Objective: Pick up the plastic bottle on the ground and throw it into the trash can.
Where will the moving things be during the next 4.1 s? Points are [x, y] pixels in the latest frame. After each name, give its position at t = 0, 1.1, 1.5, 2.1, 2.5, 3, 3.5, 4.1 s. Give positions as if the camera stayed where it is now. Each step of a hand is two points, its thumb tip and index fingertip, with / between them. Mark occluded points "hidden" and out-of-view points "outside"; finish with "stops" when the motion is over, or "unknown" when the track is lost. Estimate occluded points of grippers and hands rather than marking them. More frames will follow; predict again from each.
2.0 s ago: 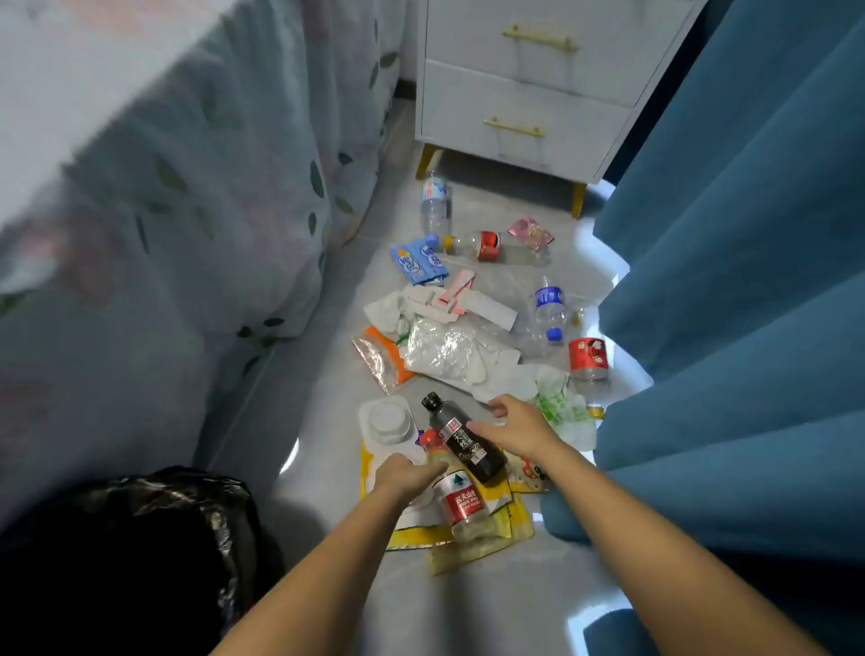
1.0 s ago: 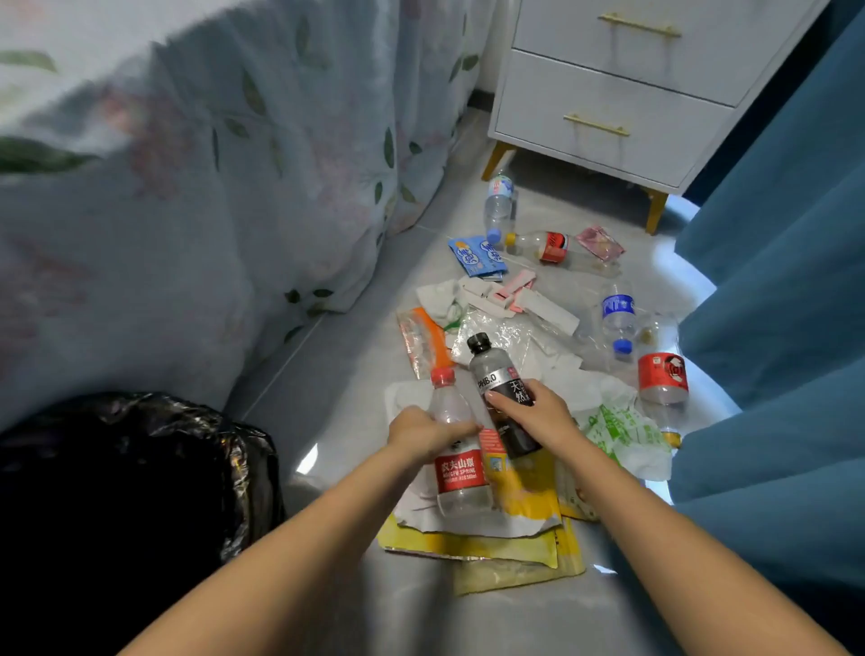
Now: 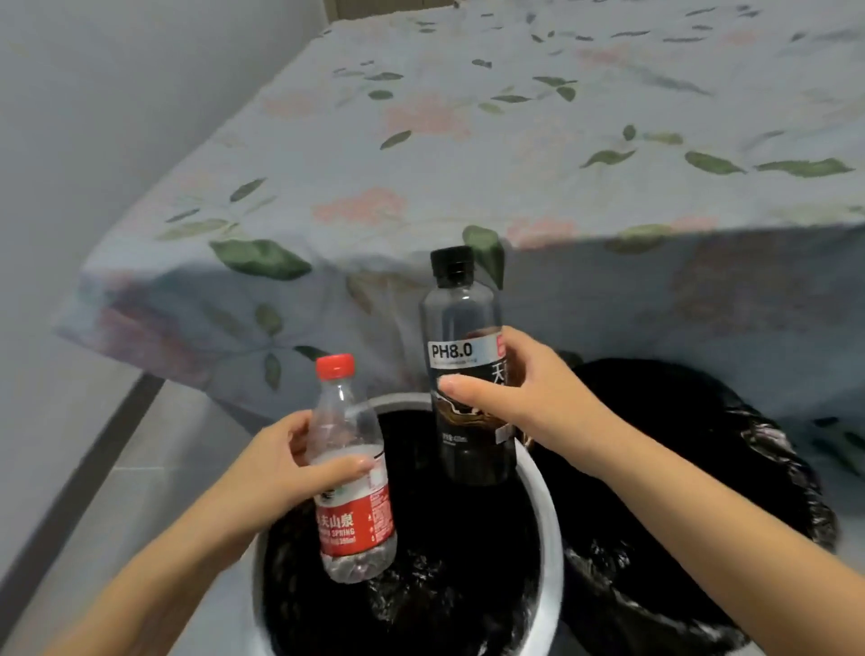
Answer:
clear water bottle with red cap and red label: [350, 480] [384, 566] [398, 567] stops
black PH8.0 bottle: [468, 372] [432, 537] [450, 556] hidden hidden hidden hidden hidden
left hand: [377, 487]/[360, 423] [392, 565]/[365, 549] [413, 472]/[403, 447] outside outside outside outside outside
right hand: [439, 389]/[452, 351] [420, 566]/[454, 497] [435, 477]/[446, 454] outside outside outside outside outside

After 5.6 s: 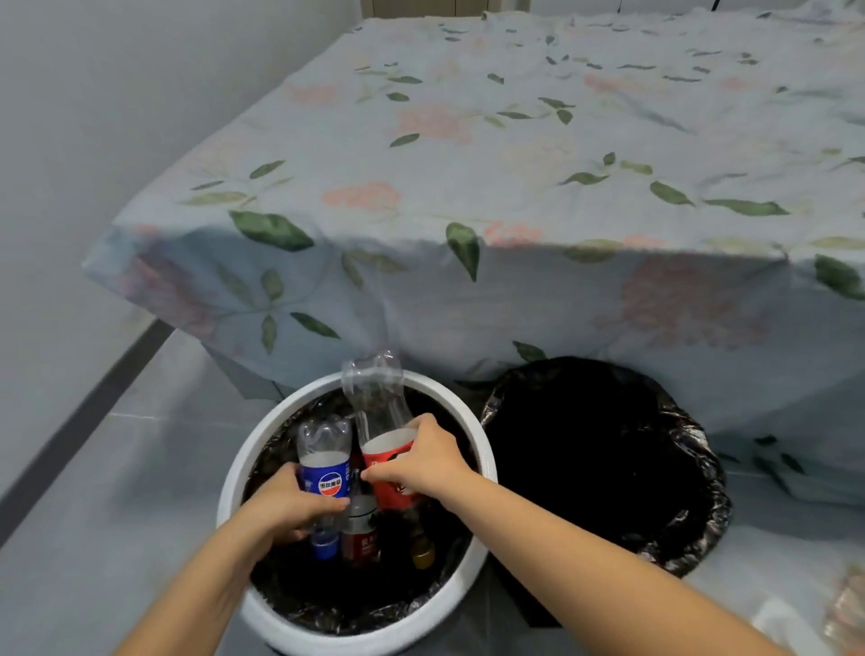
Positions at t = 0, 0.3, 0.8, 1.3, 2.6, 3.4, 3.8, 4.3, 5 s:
Pepsi bottle with blue label: [324, 480] [333, 492] [329, 523] [363, 538] stops
yellow-capped bottle with red cartoon label: [391, 460] [399, 482] [405, 494] [438, 514] stops
left hand: [351, 509]/[320, 483] [351, 517]/[333, 502] [360, 487]/[327, 480] [608, 371]/[583, 354] outside outside outside outside outside
right hand: [359, 475]/[404, 427] [374, 497]/[413, 446] [374, 484]/[411, 455] [680, 402]/[681, 378] outside outside outside outside outside

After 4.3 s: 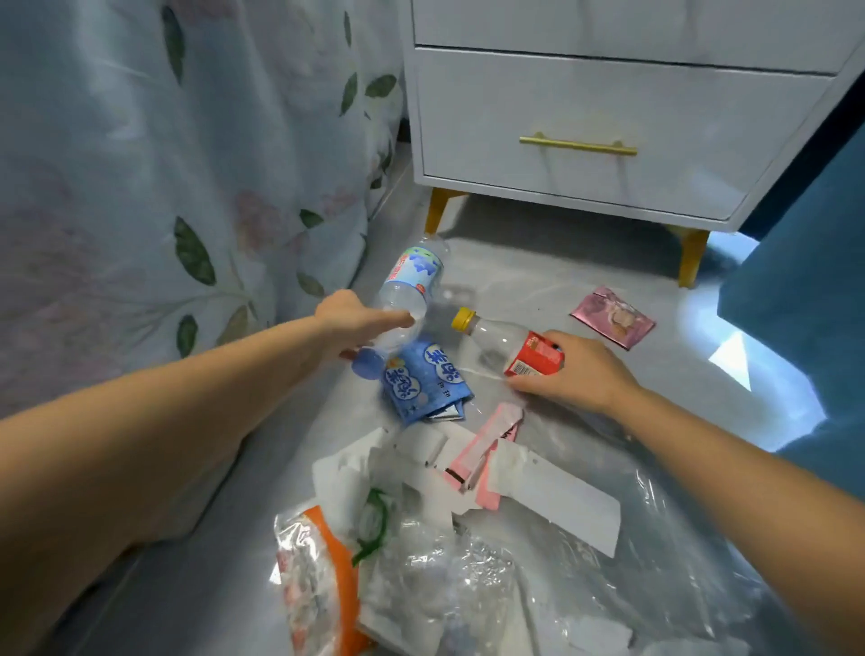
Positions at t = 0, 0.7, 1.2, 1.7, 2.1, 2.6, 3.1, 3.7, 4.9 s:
water bottle with blue cap and mountain label: [406, 298] [62, 377] hidden hidden hidden hidden hidden hidden hidden
yellow-capped cola bottle with red barcode label: [537, 357] [318, 363] hidden hidden hidden hidden hidden hidden hidden
left hand: [413, 319]/[380, 335] [58, 539]/[116, 452] unknown
right hand: [506, 378]/[528, 356] [245, 340]/[275, 339] unknown

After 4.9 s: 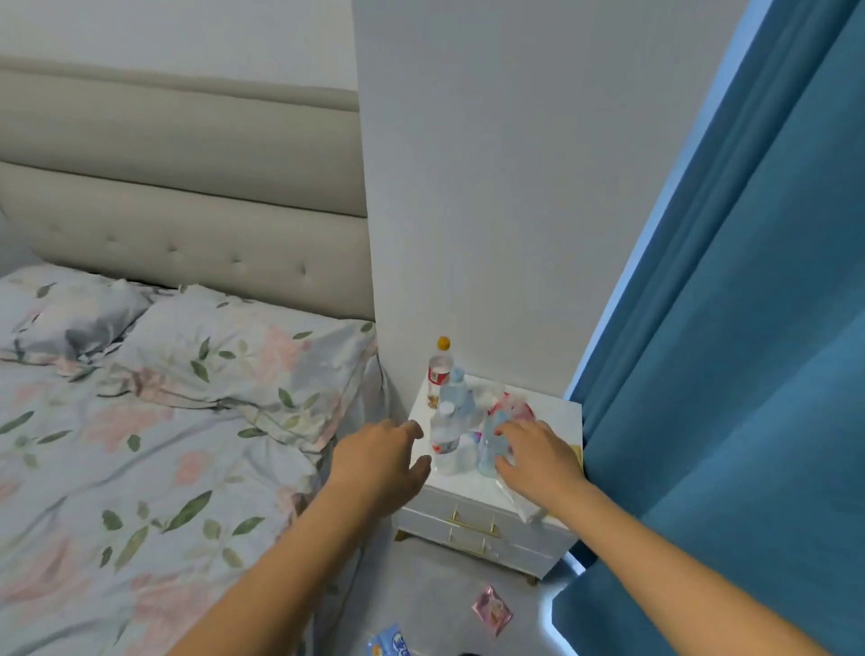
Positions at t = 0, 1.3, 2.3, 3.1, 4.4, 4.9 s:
clear bottle with white cap: [445, 429] [359, 434] hidden hidden hidden hidden
pale blue bottle with white label: [493, 445] [419, 421] hidden outside hidden hidden
left hand: [434, 448]/[424, 424] [358, 430]/[348, 417] unknown
right hand: [498, 448]/[494, 427] [407, 414]/[408, 406] unknown

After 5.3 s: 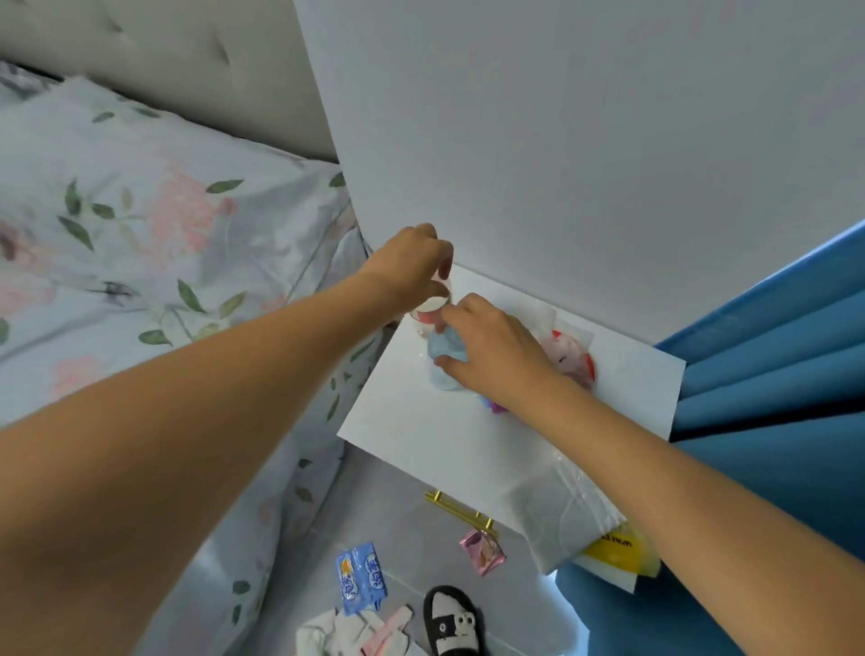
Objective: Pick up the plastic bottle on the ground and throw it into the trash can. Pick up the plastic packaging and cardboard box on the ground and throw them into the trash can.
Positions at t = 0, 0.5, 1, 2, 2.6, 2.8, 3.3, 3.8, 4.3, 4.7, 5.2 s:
yellow-capped bottle with narrow red label: [430, 308] [64, 492] hidden outside hidden hidden hidden hidden hidden hidden hidden
pale blue bottle with light blue cap: [447, 356] [203, 505] outside outside outside stops
left hand: [449, 286]/[442, 266] outside unknown
right hand: [433, 352]/[433, 313] [113, 570]/[127, 542] unknown

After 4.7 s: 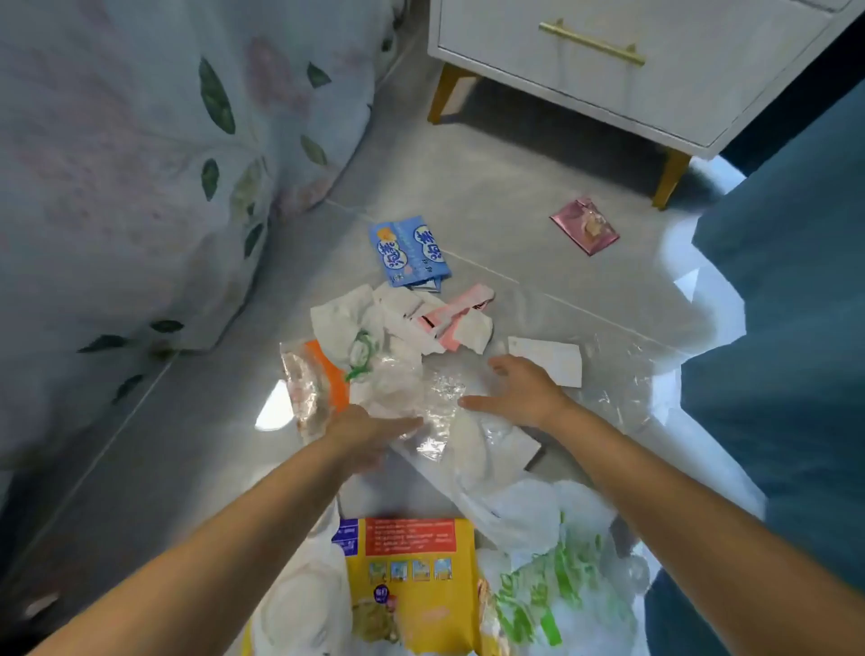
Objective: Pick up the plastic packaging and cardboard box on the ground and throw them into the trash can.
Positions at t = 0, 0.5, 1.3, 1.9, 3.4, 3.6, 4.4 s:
bunch of clear and white plastic packaging: [446, 422] [440, 432] [194, 271] hidden outside outside hidden
left hand: [425, 417]/[394, 434] [411, 425]/[406, 422] [137, 265]/[159, 275] unknown
right hand: [458, 402]/[489, 363] [449, 415]/[460, 404] [228, 243]/[233, 225] unknown

